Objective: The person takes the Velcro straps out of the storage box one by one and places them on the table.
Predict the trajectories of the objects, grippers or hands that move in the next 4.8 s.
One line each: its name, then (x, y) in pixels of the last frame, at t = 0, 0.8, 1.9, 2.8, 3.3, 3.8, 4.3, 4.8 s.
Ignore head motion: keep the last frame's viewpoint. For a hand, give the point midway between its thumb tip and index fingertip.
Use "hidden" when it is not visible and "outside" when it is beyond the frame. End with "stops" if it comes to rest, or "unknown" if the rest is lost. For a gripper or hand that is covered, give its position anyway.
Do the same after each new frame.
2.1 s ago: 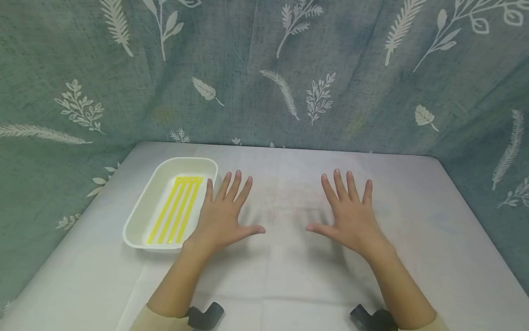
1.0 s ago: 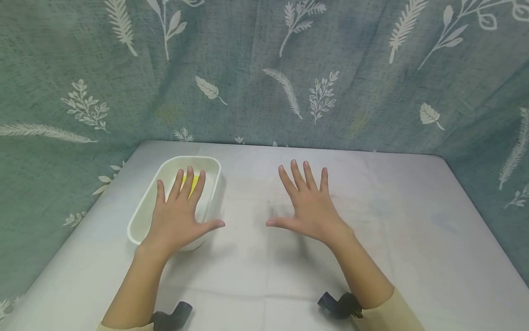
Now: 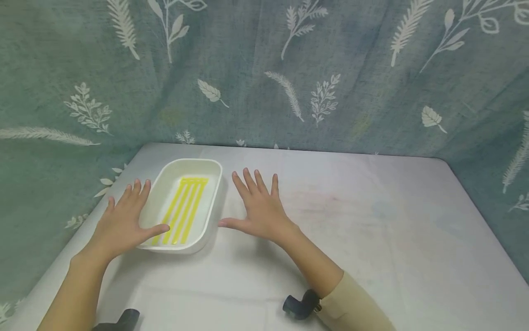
white plastic storage box: (179, 206) (178, 206) (193, 206) (211, 206) (224, 207) (235, 207) (246, 209) (259, 211)
left hand: (149, 203) (140, 209) (154, 212) (172, 211) (186, 211) (195, 213) (205, 214) (217, 216)
right hand: (217, 196) (202, 202) (214, 207) (233, 207) (245, 210) (256, 211) (268, 212) (280, 215)

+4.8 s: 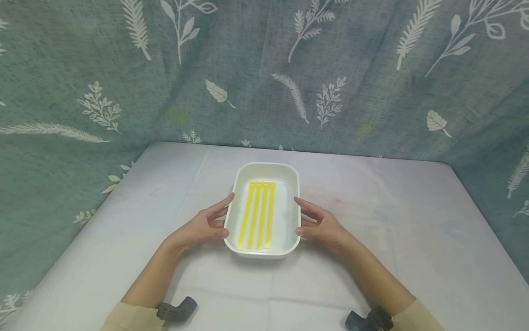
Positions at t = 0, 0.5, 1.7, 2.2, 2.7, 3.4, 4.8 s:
white plastic storage box: (264, 210) (277, 213) (306, 219) stops
left hand: (222, 215) (237, 216) (263, 221) (262, 216) (261, 206) (265, 212) (267, 211)
right hand: (285, 214) (299, 218) (326, 225) (327, 224) (328, 224) (334, 219) (287, 178)

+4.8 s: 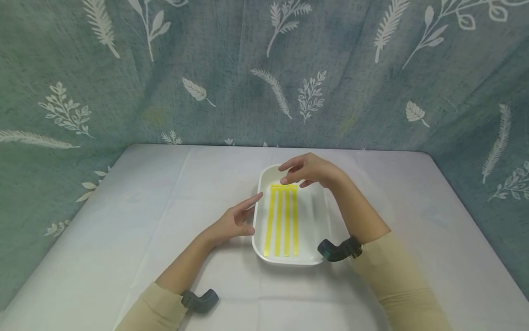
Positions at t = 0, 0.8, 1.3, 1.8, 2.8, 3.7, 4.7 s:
yellow Velcro strap: (270, 219) (270, 219) (271, 220) (270, 221) (270, 203) (277, 174) (315, 161)
right hand: (271, 176) (260, 189) (262, 194) (260, 197) (257, 174) (269, 153) (308, 140)

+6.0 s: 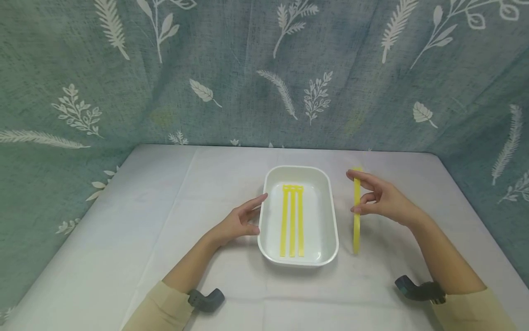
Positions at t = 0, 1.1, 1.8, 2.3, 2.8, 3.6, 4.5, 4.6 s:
yellow Velcro strap: (357, 210) (354, 219) (352, 222) (349, 209) stops
right hand: (340, 191) (338, 202) (338, 207) (333, 192) (319, 180) (295, 165) (272, 181) (272, 184)

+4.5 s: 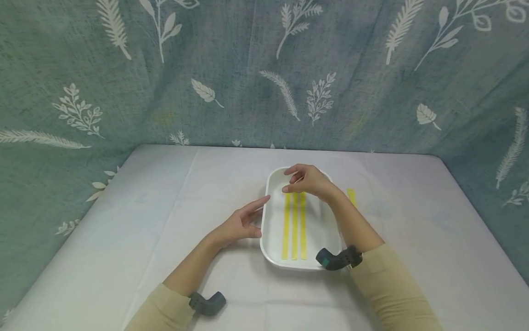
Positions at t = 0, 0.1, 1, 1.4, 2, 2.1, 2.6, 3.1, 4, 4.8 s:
yellow Velcro strap: (286, 222) (286, 222) (285, 223) (282, 223) (276, 215) (274, 212) (279, 209) (279, 195) (284, 185) (308, 175)
right hand: (275, 182) (274, 185) (274, 195) (271, 196) (268, 189) (267, 187) (265, 178) (267, 171) (274, 166) (297, 156)

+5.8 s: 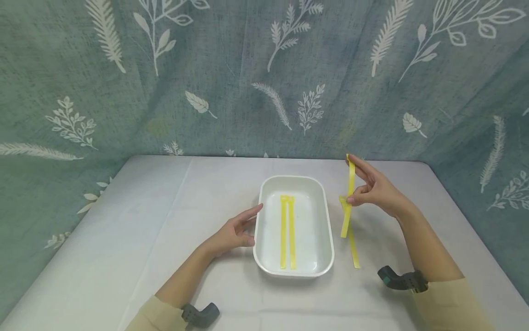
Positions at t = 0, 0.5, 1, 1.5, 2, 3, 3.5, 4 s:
yellow Velcro strap: (350, 195) (363, 216) (367, 230) (364, 232) stops
right hand: (338, 177) (348, 196) (349, 210) (347, 214) (346, 215) (346, 217) (344, 207) (338, 197)

